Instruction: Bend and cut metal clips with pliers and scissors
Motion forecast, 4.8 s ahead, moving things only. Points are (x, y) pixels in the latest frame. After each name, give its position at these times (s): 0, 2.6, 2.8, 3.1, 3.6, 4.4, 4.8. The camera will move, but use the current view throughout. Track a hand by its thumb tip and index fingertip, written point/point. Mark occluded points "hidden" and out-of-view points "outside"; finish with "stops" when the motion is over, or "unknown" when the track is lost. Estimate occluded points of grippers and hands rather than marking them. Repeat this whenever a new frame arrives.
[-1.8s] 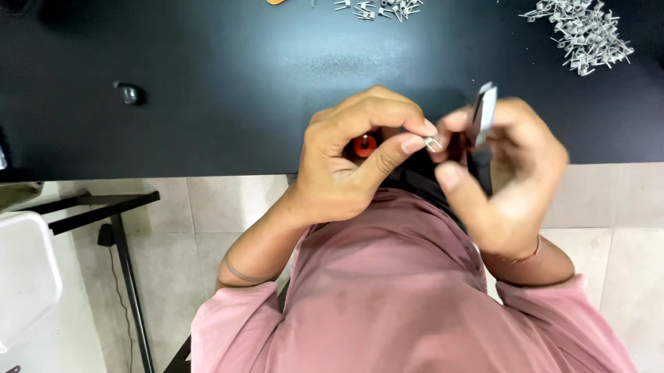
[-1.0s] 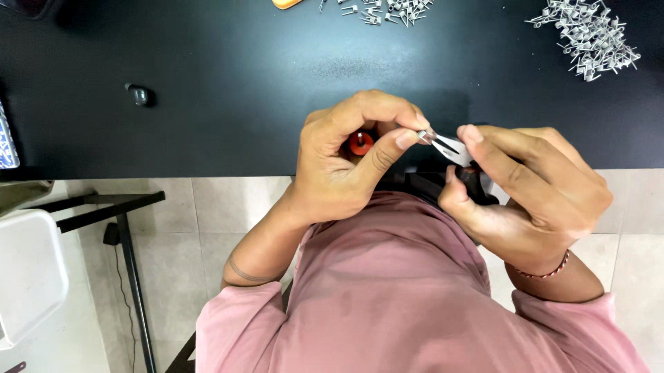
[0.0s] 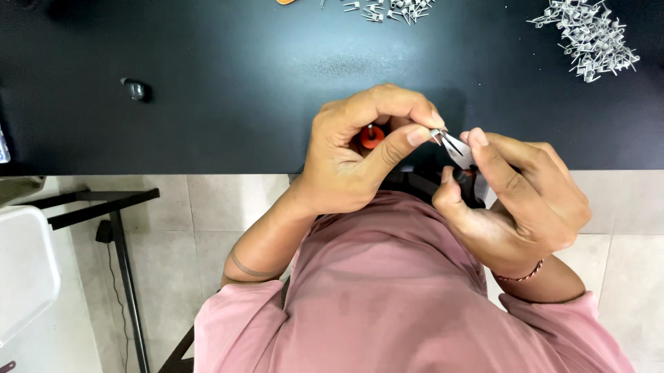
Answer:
black-handled pliers: (469, 169) (494, 102) stops
red-handled scissors: hidden hidden (624, 162) (450, 176) (443, 171) (590, 181) (661, 145)
wooden-handled awl with red collar: (371, 138) (368, 152) (369, 158) (372, 158) (374, 155) (338, 86) (349, 89)
small metal clip: (437, 135) (431, 122) (434, 130) (434, 129) (435, 126) (456, 5) (456, 5)
left hand: (425, 129)/(431, 126) (410, 128)/(407, 123) (413, 133)/(413, 130) (414, 136)/(410, 132) (417, 132)/(415, 126) (374, 47)/outside (390, 76)/(440, 45)

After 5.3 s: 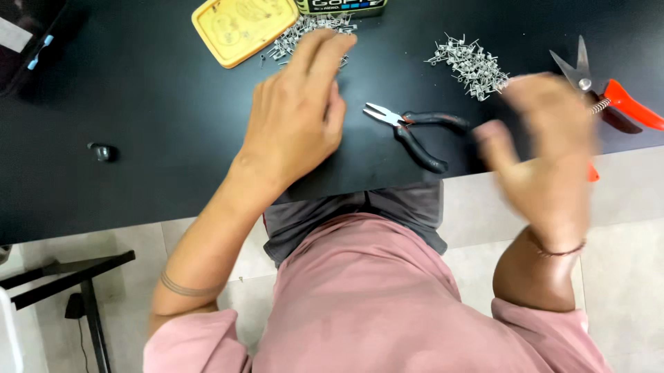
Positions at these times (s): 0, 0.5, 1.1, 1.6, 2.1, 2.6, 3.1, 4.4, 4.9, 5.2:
black-handled pliers: (412, 127) (467, 84) (447, 78) (471, 136) (419, 152) (393, 148) (400, 148) (401, 146) stops
wooden-handled awl with red collar: (296, 134) (308, 135) (313, 139) (322, 145) (333, 150) (310, 153) (310, 152) hidden (327, 143) (326, 148)
small metal clip: hidden hidden hidden (406, 134) (364, 119) (348, 121) (350, 119) (355, 118) (359, 116) (363, 121)
left hand: (327, 96)/(349, 48) (328, 131)/(329, 103) (331, 136)/(336, 101) (374, 155)/(380, 142) (356, 138)/(356, 110) (338, 138)/(339, 116) (337, 137)/(341, 116) (335, 131)/(351, 117) (346, 134)/(347, 115) (350, 138)/(351, 122)
right hand: (483, 129)/(499, 91) (458, 85)/(437, 64) (447, 80)/(432, 64) (410, 132)/(420, 130) (379, 164)/(401, 124) (370, 147)/(373, 119) (376, 149)/(378, 116) (381, 148)/(380, 125) (385, 148)/(385, 124) (387, 150)/(385, 128)

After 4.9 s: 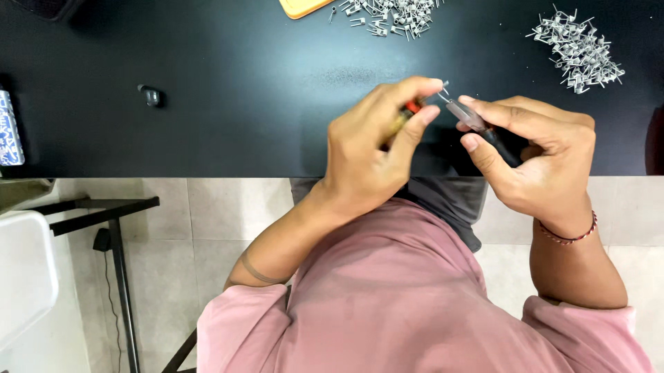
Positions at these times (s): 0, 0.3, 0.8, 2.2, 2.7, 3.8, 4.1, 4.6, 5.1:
black-handled pliers: (487, 133) (487, 135) (484, 138) (502, 173) (503, 173) (501, 159) (491, 159) (484, 159) (486, 145)
wooden-handled awl with red collar: (403, 117) (401, 123) (404, 149) hidden hidden (378, 154) (378, 155) (379, 158) (379, 146)
small metal clip: (443, 90) (446, 96) (441, 105) (440, 142) (449, 149) (436, 132) (435, 137) (436, 139) (433, 125)
left hand: (428, 109)/(433, 87) (432, 115)/(438, 96) (418, 118)/(439, 105) (426, 143)/(431, 128) (438, 150)/(437, 141) (425, 134)/(428, 127) (425, 137)/(428, 129) (428, 140)/(432, 132) (424, 126)/(431, 123)
right hand: (461, 131)/(467, 103) (462, 133)/(466, 108) (457, 136)/(460, 110) (478, 165)/(495, 137) (474, 157)/(492, 135) (472, 156)/(484, 127) (463, 155)/(476, 129) (456, 156)/(465, 129) (463, 149)/(466, 117)

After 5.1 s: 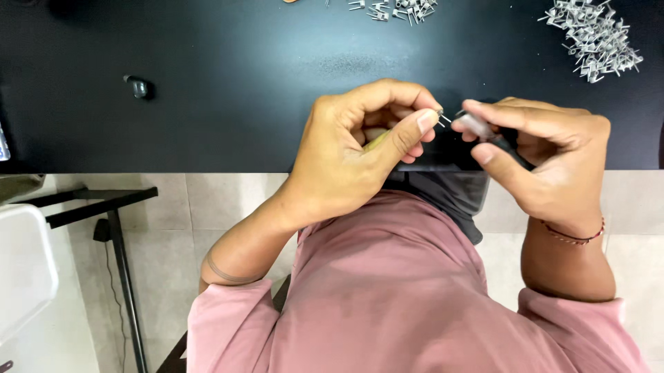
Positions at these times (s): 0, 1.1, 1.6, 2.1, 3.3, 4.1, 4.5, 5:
black-handled pliers: (495, 137) (482, 174) (468, 168) (471, 175) (469, 173) (465, 173) (488, 164) (653, 83)
wooden-handled awl with red collar: (382, 140) (372, 132) (371, 138) (370, 135) (379, 140) (381, 135) (358, 108) (382, 93)
small metal clip: (441, 117) (432, 138) (433, 140) (429, 134) (438, 142) (437, 136) (424, 81) hidden
left hand: (431, 119)/(439, 115) (421, 134)/(424, 128) (426, 133)/(430, 131) (423, 131)/(424, 125) (430, 135)/(434, 132) (430, 128)/(434, 126) (406, 80)/(414, 67) (393, 80)/(399, 36)
right hand: (470, 141)/(474, 107) (460, 164)/(477, 138) (465, 147)/(468, 136) (460, 158)/(471, 143) (463, 155)/(473, 142) (463, 157)/(468, 143) (476, 155)/(499, 130) (628, 96)/(639, 97)

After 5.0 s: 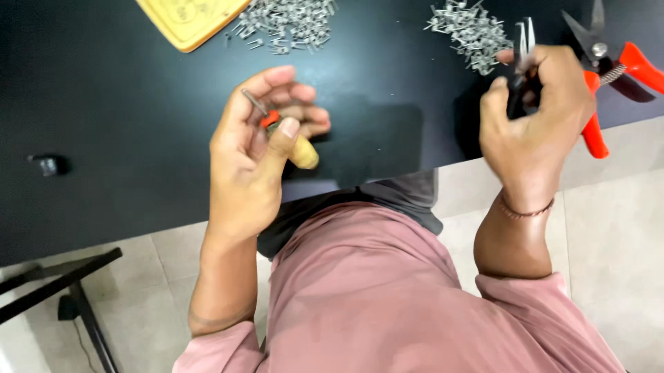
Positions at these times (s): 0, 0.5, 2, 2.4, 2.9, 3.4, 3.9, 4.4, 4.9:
black-handled pliers: (522, 75) (512, 91) (425, 56) (429, 113) (410, 132) (383, 137) (381, 135) (383, 135) (389, 135)
wooden-handled awl with red collar: (284, 133) (288, 147) (288, 148) (309, 150) (336, 152) (281, 155) hidden hidden hidden
small metal clip: hidden hidden hidden (387, 108) (369, 117) (312, 112) (322, 98) (323, 97) (331, 104)
left hand: (290, 119)/(286, 77) (322, 139)/(311, 99) (298, 144)/(313, 102) (360, 148)/(357, 115) (358, 147)/(356, 111) (310, 133)/(309, 110) (308, 115)/(307, 98) (303, 116)/(308, 97) (314, 121)/(314, 107)
right hand: (507, 88)/(514, 89) (500, 86)/(504, 102) (406, 54)/(410, 55) (385, 110)/(391, 107) (368, 114)/(384, 114) (363, 142)/(359, 101) (363, 139)/(357, 108) (366, 139)/(359, 111) (370, 138)/(360, 112)

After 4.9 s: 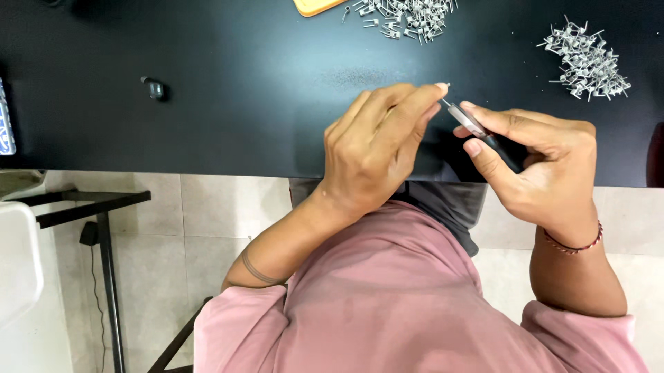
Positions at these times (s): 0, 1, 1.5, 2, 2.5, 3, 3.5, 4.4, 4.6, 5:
black-handled pliers: (487, 138) (485, 144) (482, 149) (478, 153) (510, 181) (503, 176) (501, 169) (499, 174) (489, 170) (501, 127)
wooden-handled awl with red collar: hidden (408, 153) hidden hidden hidden (403, 169) hidden hidden hidden (392, 145)
small metal clip: (445, 92) (443, 111) (439, 118) (438, 116) (449, 147) (449, 152) (443, 165) (441, 154) (441, 151) (448, 124)
left hand: (430, 103)/(439, 88) (422, 123)/(443, 110) (427, 122)/(446, 115) (424, 113)/(435, 106) (436, 149)/(439, 138) (442, 154)/(439, 140) (435, 167)/(436, 163) (433, 147)/(441, 146) (435, 145)/(443, 144) (440, 126)/(443, 126)
right hand: (465, 137)/(464, 108) (462, 141)/(461, 117) (458, 145)/(457, 121) (457, 156)/(461, 127) (486, 168)/(503, 143) (480, 157)/(494, 139) (470, 167)/(476, 145) (472, 159)/(482, 143) (461, 165)/(468, 140) (477, 135)/(478, 115)

